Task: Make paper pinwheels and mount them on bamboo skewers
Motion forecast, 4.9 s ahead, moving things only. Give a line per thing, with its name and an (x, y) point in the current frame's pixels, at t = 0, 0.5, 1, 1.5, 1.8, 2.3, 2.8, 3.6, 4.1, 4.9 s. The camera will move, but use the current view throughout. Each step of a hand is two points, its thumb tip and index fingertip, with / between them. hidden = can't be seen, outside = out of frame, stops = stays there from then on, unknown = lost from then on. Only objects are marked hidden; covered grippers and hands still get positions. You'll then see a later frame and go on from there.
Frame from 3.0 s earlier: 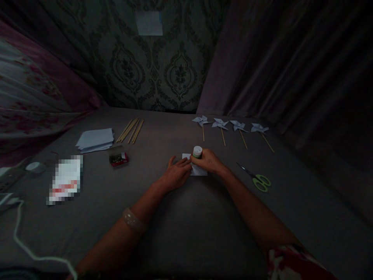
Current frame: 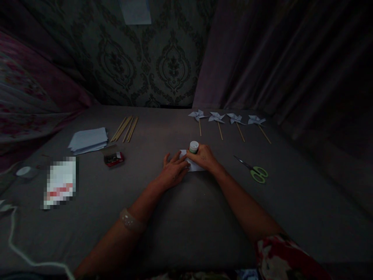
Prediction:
green and white glue stick: (194, 149) (194, 150) (193, 147) (202, 145) (208, 145) (198, 150) (194, 151) (194, 151) (193, 150) (196, 148)
left hand: (187, 170)/(190, 168) (187, 170)/(190, 167) (186, 169)/(189, 165) (186, 170)/(189, 166) (180, 163)/(184, 162) (185, 167)/(189, 166) (185, 167)/(189, 165) (185, 168)/(189, 166) (188, 171)/(191, 169) (187, 171)/(191, 169)
right hand: (188, 152)/(190, 154) (188, 153)/(190, 154) (188, 151)/(190, 153) (196, 148)/(199, 149) (203, 143)/(203, 146) (191, 151)/(195, 152) (188, 154)/(189, 153) (188, 157)/(190, 153) (187, 157)/(187, 153) (188, 153)/(191, 152)

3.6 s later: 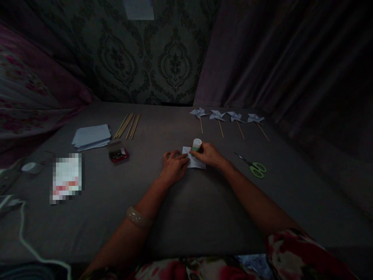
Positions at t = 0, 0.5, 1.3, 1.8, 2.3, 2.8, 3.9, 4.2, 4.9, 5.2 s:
green and white glue stick: (196, 147) (195, 146) (199, 145) (194, 147) (194, 147) (197, 144) (210, 149) (207, 151) (173, 147) (156, 143)
left hand: (188, 163)/(192, 161) (191, 166)/(194, 165) (190, 167)/(194, 164) (189, 167)/(193, 164) (190, 166)/(194, 164) (190, 167)/(193, 164) (208, 156)/(204, 149) (211, 156)/(207, 149) (178, 150)/(174, 142) (162, 146)/(159, 140)
right hand: (191, 153)/(192, 150) (190, 153)/(190, 149) (191, 149)/(193, 148) (189, 154)/(191, 151) (191, 155)/(189, 153) (187, 147)/(194, 147) (214, 147)/(212, 150) (209, 150)/(205, 152) (207, 160)/(203, 154) (199, 167)/(196, 165)

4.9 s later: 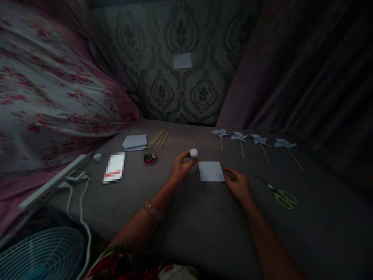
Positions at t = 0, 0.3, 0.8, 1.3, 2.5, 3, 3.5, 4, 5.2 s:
green and white glue stick: (194, 156) (181, 151) (169, 149) stops
left hand: (197, 159)/(195, 153) (184, 155)/(183, 150) (172, 152)/(169, 148) (172, 151)/(169, 148) (169, 152)/(166, 147) (169, 152)/(166, 147) (169, 152)/(165, 147) (195, 164)/(197, 164) (204, 177)/(208, 179)
right hand: (224, 175)/(221, 169) (216, 181)/(213, 178) (217, 178)/(214, 180) (212, 179)/(211, 180) stops

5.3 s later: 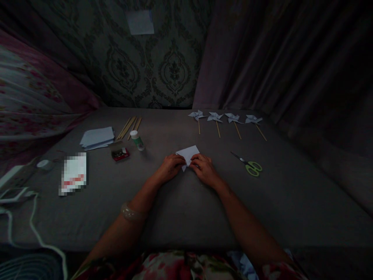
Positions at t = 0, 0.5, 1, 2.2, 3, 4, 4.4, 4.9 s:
left hand: (182, 165)/(187, 166) (184, 166)/(187, 168) (185, 163)/(186, 166) (185, 165)/(190, 160) (185, 164)/(190, 160) (187, 161)/(190, 160) (189, 161)/(189, 162) (195, 165)/(197, 159)
right hand: (191, 165)/(189, 167) (191, 161)/(191, 164) (192, 160)/(193, 162) (192, 160)/(193, 163) (192, 160)/(193, 163) (203, 153)/(202, 155) stops

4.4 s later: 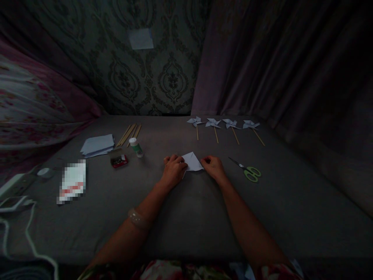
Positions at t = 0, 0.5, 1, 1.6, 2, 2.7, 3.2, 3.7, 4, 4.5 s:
left hand: (187, 167)/(188, 168) (193, 171)/(196, 165) (183, 168)/(188, 167) (177, 164)/(182, 165) (177, 168)/(182, 169) (178, 170)/(181, 171) (180, 169)/(184, 167) (181, 171)/(186, 168) (181, 171)/(187, 168) (180, 172)/(188, 167)
right hand: (202, 160)/(201, 162) (202, 159)/(200, 160) (202, 162)/(198, 156) (190, 169)/(188, 169) (189, 172)/(187, 172) (188, 171)/(188, 173) (188, 170)/(188, 173) (189, 168)/(189, 170) stops

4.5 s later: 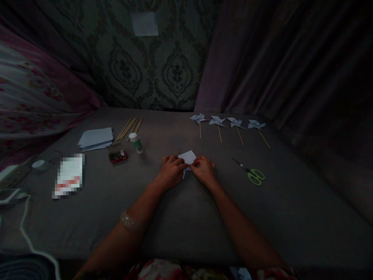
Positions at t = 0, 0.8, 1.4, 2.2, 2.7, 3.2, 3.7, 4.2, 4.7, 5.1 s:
left hand: (182, 171)/(190, 166) (182, 171)/(192, 166) (182, 171)/(190, 168) (183, 171)/(189, 169) (177, 161)/(181, 159) (174, 160)/(179, 158) (173, 160)/(177, 157) (174, 161)/(179, 158) (183, 165)/(181, 159) (177, 163)/(180, 157)
right hand: (191, 165)/(192, 167) (191, 165)/(192, 167) (192, 163)/(192, 165) (193, 166)/(187, 166) (193, 166)/(187, 167) (194, 166)/(187, 166) (198, 163)/(191, 161) (190, 165)/(187, 166) (193, 163)/(187, 163) (199, 158)/(199, 158)

